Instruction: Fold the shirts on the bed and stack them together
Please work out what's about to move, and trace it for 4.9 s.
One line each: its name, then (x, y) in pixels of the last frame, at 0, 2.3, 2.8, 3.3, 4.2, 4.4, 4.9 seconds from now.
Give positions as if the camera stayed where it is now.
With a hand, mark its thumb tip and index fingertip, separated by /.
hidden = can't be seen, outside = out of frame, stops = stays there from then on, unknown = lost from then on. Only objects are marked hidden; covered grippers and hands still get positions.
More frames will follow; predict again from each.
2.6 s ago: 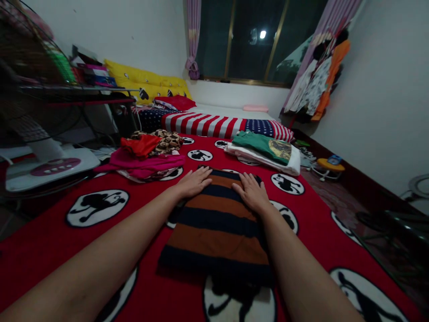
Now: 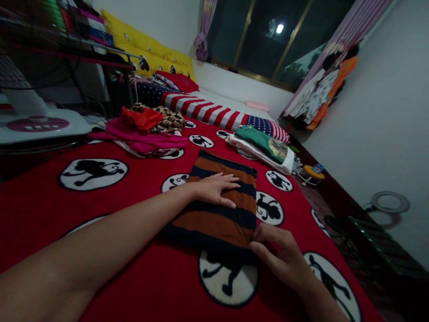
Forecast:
brown and navy striped shirt: (219, 206) hidden hidden (264, 140) stops
left hand: (235, 210)/(243, 189) (199, 161)/(202, 158) stops

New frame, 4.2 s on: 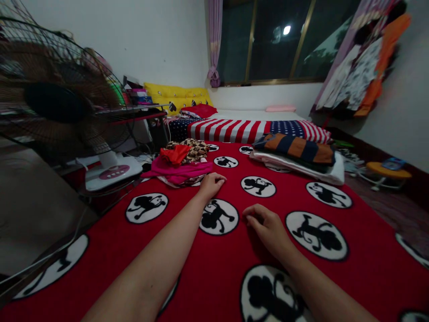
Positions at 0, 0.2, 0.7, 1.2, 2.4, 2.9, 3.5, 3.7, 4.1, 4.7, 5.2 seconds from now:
brown checkered shirt with red trim: (184, 152) (184, 152) (184, 152) (188, 150) (247, 197) (246, 196) (268, 211) (265, 212) (258, 199) (256, 225) (258, 224)
left hand: (223, 181)/(227, 180) (223, 180)/(227, 180) (224, 183)/(228, 182) (186, 156)/(184, 142) (229, 197)/(228, 179) (233, 205)/(237, 205) (236, 205)/(230, 189) (223, 203)/(217, 203) (177, 169)/(182, 167) (179, 172)/(172, 164) (230, 201)/(232, 193)
right hand: (249, 217)/(243, 216) (249, 217)/(242, 216) (249, 217)/(242, 217) (249, 217)/(243, 218) (294, 201)/(298, 195) (289, 212)/(286, 204) (277, 219)/(274, 212) (263, 241)/(260, 222) (270, 231)/(264, 211) outside/(249, 303) (289, 216)/(296, 198)

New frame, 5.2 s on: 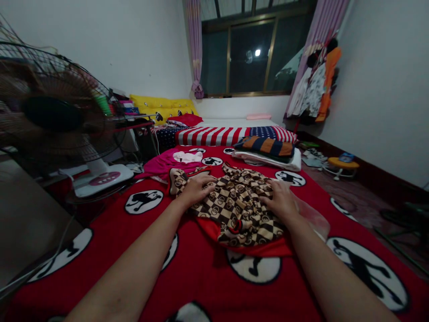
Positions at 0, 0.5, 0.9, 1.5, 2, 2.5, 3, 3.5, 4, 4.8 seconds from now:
brown checkered shirt with red trim: (240, 206) (242, 205) (227, 189) (221, 188) (222, 197) (235, 202) (242, 212) (239, 220) (233, 188) (231, 191)
left hand: (216, 187)/(218, 181) (217, 191)/(219, 188) (188, 173)/(189, 168) (227, 204)/(230, 192) (254, 227)/(261, 222) (213, 193)/(217, 187) (238, 200)/(239, 190) (224, 218)/(227, 218) unknown
right hand: (261, 195)/(266, 182) (275, 187)/(272, 186) (267, 182)/(270, 177) (262, 191)/(263, 191) (245, 207)/(246, 210) (266, 205)/(258, 200) (284, 186)/(281, 182) (263, 208)/(257, 190) (273, 177)/(285, 166) (266, 190)/(263, 193)

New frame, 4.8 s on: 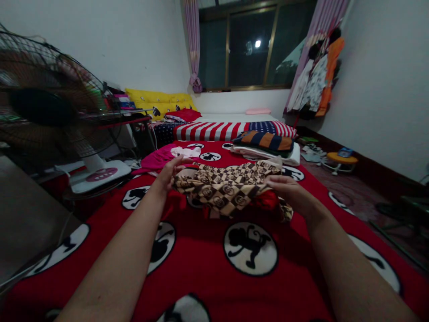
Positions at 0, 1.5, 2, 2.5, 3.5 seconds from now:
brown checkered shirt with red trim: (229, 186) (221, 194) (222, 193) (223, 176) (221, 208)
left hand: (187, 157)/(191, 162) (196, 177)/(190, 163) (199, 183)/(193, 183) (189, 164)/(186, 158) (194, 162)/(196, 167)
right hand: (264, 185)/(261, 188) (254, 188)/(260, 192) (253, 190)/(258, 191) (271, 176)/(282, 164) (285, 166)/(276, 178)

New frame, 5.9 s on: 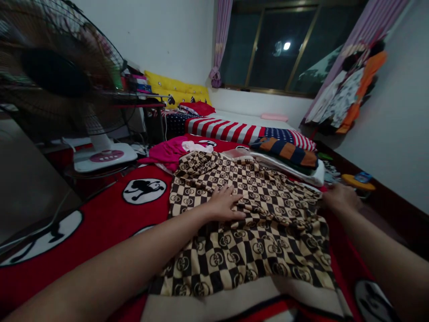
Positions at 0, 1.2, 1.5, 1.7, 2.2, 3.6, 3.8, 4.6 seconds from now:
brown checkered shirt with red trim: (248, 224) (248, 212) (248, 212) (248, 212) (248, 212) (247, 205) (247, 213) (249, 241)
left hand: (246, 215)/(243, 198) (208, 172)/(211, 160) (206, 198)/(209, 188) (205, 201)/(205, 195) (179, 264)/(196, 228) (152, 220)/(161, 222) unknown
right hand: (321, 189)/(320, 188) (284, 178)/(282, 175) unknown

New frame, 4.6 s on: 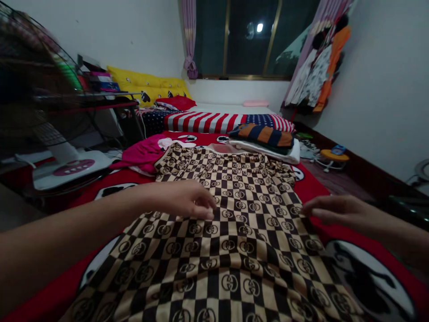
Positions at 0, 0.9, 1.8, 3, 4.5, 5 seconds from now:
brown checkered shirt with red trim: (225, 228) hidden (231, 204) (222, 205) (216, 205) (230, 203)
left hand: (210, 217)/(213, 212) (224, 182)/(221, 172) (224, 182)/(222, 169) (205, 159)/(204, 152) (112, 275)/(134, 259) (157, 247)/(182, 211)

